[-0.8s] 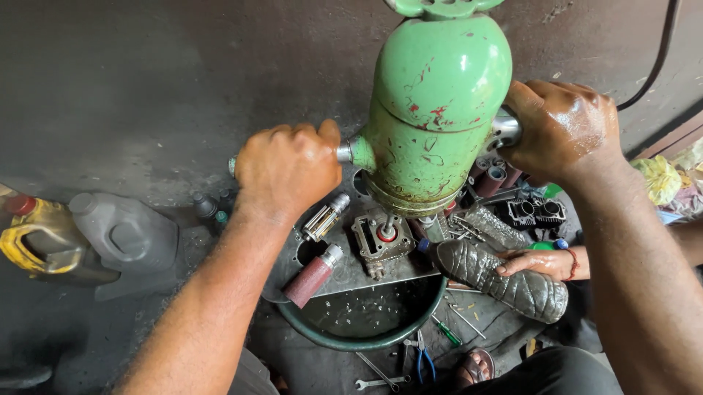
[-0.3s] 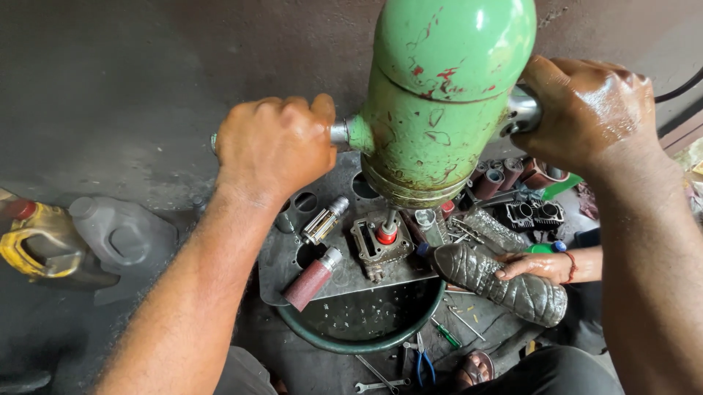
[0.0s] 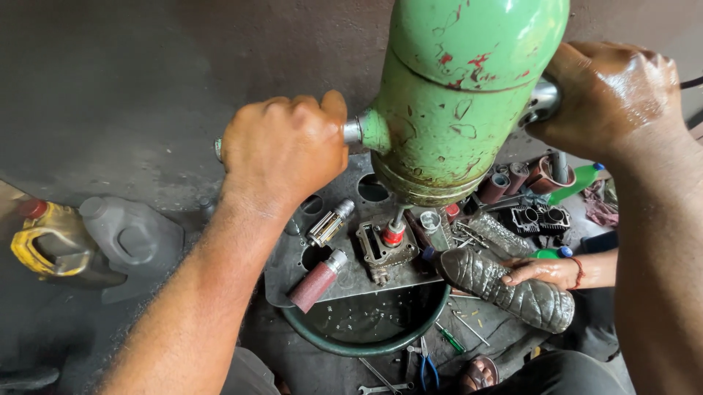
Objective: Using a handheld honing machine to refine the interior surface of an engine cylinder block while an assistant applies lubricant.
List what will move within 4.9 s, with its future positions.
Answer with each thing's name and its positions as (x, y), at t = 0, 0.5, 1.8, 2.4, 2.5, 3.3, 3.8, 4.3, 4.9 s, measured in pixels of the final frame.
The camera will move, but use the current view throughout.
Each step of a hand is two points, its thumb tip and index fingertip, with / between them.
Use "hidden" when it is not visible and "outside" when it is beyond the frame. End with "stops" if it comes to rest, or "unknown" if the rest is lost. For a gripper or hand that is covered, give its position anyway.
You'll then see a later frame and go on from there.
green handheld honing machine: (459, 82) (459, 60) (443, 117) (451, 123) (453, 119) (464, 74) (450, 72) (448, 102) (456, 130)
left hand: (324, 123)/(317, 128) (312, 96)/(308, 101) (319, 139)/(315, 145) (331, 151)/(328, 158) (321, 145)/(318, 154) (327, 134)/(314, 119) (304, 112)/(301, 118) (314, 130)/(309, 141) (327, 153)/(323, 165)
right hand: (536, 119)/(544, 66) (543, 108)/(552, 43) (536, 147)/(536, 100) (518, 139)/(526, 102) (523, 141)/(530, 98) (538, 108)/(547, 55) (531, 108)/(543, 56) (528, 127)/(536, 76) (518, 139)/(539, 104)

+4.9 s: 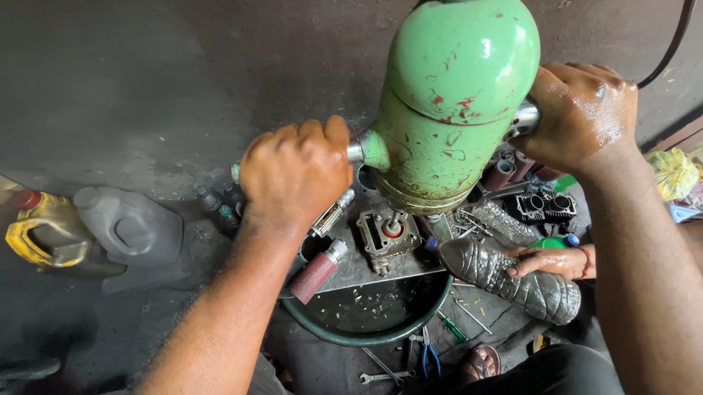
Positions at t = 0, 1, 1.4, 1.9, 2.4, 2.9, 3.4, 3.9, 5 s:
green handheld honing machine: (448, 118) (444, 85) (460, 56) (440, 70) (439, 99) (450, 118) (443, 99) (441, 70) (420, 93)
left hand: (326, 142)/(322, 153) (314, 123)/(307, 128) (323, 109)/(311, 100) (302, 103)/(301, 100) (314, 119)/(309, 123) (325, 132)/(318, 151) (320, 136)/(316, 138) (309, 108)/(300, 108) (302, 105)/(297, 108)
right hand: (509, 128)/(528, 93) (514, 105)/(525, 61) (525, 95)/(538, 41) (523, 102)/(535, 63) (526, 121)/(530, 84) (523, 126)/(531, 97) (505, 121)/(514, 80) (520, 94)/(528, 47) (509, 122)/(523, 98)

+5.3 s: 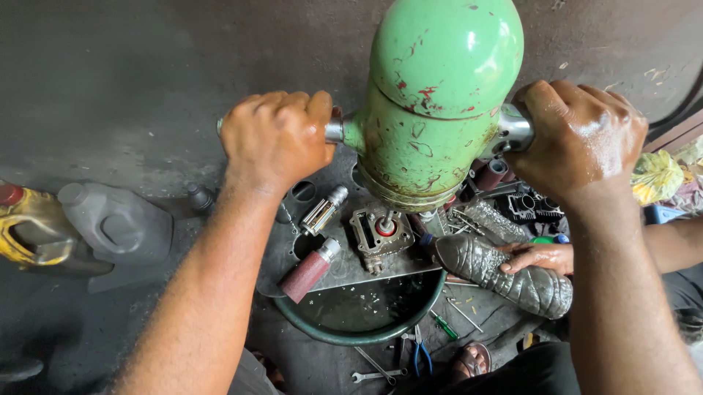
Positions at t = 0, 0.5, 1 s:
green handheld honing machine: (432, 112) (454, 111) (450, 79)
left hand: (314, 122)/(310, 122) (339, 149)/(331, 160) (321, 114)/(311, 115)
right hand: (516, 140)/(528, 113) (509, 115)/(519, 84) (501, 131)/(527, 54)

